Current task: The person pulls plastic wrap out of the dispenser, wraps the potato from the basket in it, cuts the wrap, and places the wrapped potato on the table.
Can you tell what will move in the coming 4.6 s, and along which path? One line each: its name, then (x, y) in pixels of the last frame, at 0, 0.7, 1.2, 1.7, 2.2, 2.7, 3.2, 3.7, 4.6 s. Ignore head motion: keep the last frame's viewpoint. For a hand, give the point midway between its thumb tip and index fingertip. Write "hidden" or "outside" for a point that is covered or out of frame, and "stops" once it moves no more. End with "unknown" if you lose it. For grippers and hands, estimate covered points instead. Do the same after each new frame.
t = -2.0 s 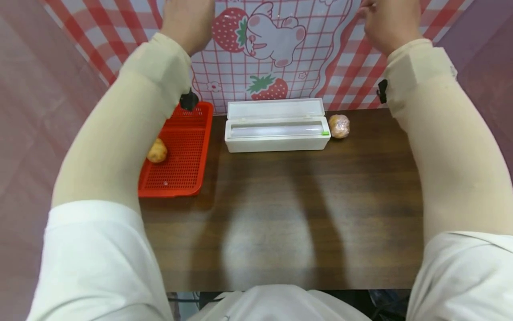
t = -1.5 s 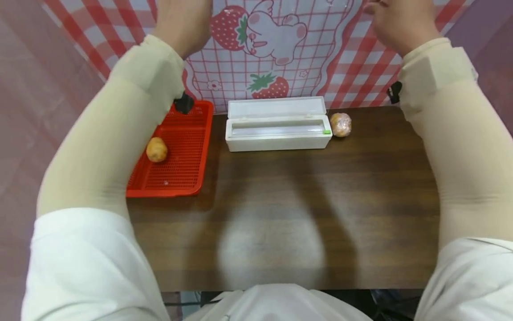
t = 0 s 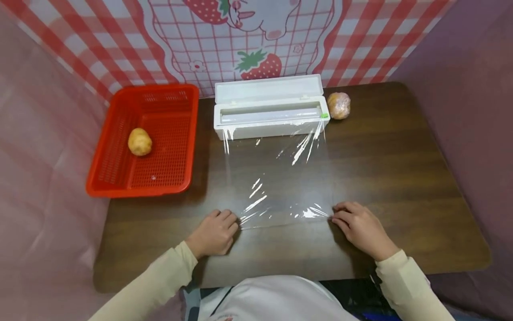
left hand: (238, 227) (232, 236) (234, 195) (251, 136) (253, 143) unknown
right hand: (336, 217) (335, 225) (341, 181) (331, 117) (331, 117) (325, 118) (324, 119) (323, 121) (327, 116)

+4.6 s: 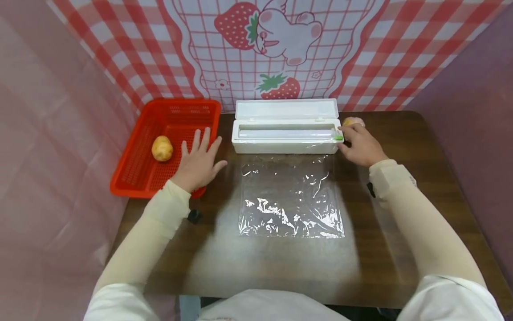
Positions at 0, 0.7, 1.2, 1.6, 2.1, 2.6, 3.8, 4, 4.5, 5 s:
yellow potato: (162, 149) (163, 147) (163, 148) (168, 148) (176, 146) (188, 136) (251, 154) (259, 159) (276, 177) (286, 194)
left hand: (229, 150) (173, 138) (171, 149) (177, 148) (184, 145) (195, 136) (256, 153) (264, 157) (279, 173) (289, 189)
right hand: (342, 137) (345, 141) (346, 142) (350, 143) (353, 143) (348, 143) (312, 157) (302, 166) (288, 176) (297, 194)

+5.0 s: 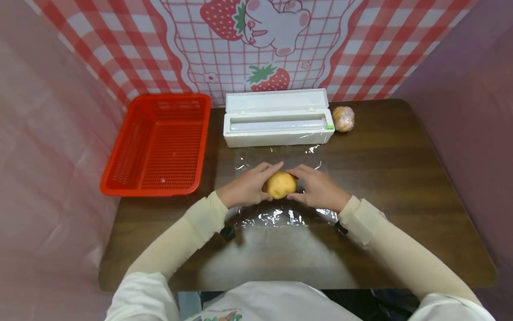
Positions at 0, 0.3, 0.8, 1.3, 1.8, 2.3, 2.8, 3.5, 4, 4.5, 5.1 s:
yellow potato: (281, 185) (281, 194) (283, 198) (284, 197) (284, 193) stops
left hand: (282, 181) (281, 190) (284, 198) (284, 197) (289, 197) (290, 194) (290, 203) (291, 203) (288, 203) (289, 200) (287, 192)
right hand: (291, 185) (292, 194) (293, 198) (298, 191) (299, 221) (294, 222) (294, 215) (296, 202) (289, 196) (291, 192) (290, 189)

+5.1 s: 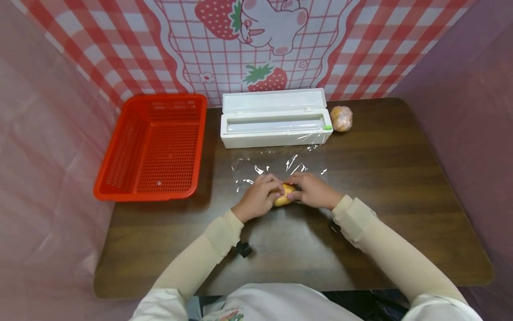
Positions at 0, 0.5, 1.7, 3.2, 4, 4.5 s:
yellow potato: (283, 194) (282, 192) (281, 190) (277, 181) (277, 178) (279, 176)
left hand: (286, 194) (286, 190) (282, 195) (280, 177) (257, 175) (254, 165)
right hand: (288, 190) (287, 187) (292, 171) (285, 181) (287, 178) (288, 177)

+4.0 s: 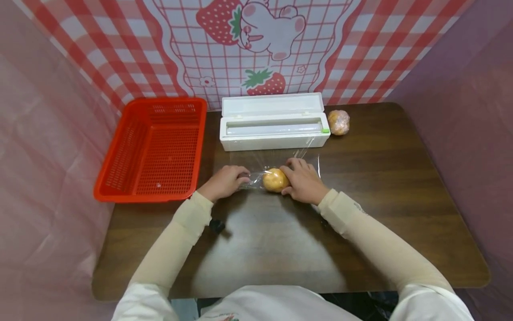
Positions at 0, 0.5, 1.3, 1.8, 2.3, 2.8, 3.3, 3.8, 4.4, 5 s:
clear plastic wrap sheet: (276, 170) (279, 169) (279, 164) (279, 162) (279, 161) (278, 162) (278, 161) (279, 158) (284, 159) (286, 159)
yellow potato: (276, 180) (277, 178) (279, 173) (279, 173) (278, 169) (279, 165) (278, 163) stops
left hand: (256, 178) (252, 167) (285, 177) (283, 173) (284, 168) (284, 164) (283, 162) stops
right hand: (285, 180) (286, 179) (285, 171) (283, 168) (282, 164) (283, 161) (282, 159) (283, 152) (315, 134) (324, 136)

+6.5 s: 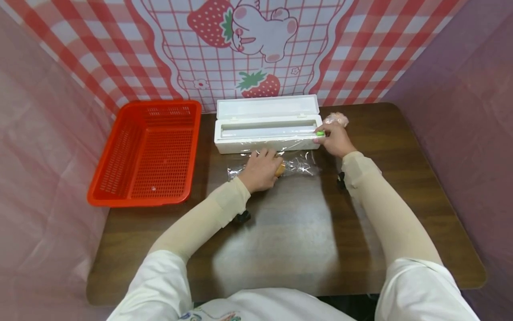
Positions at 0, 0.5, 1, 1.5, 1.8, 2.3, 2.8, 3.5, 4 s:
clear plastic wrap sheet: (284, 164) (287, 165) (302, 169) stops
left hand: (284, 171) (287, 172) (306, 145) (325, 136) (326, 137) (330, 136) (330, 136) (323, 134) (315, 136)

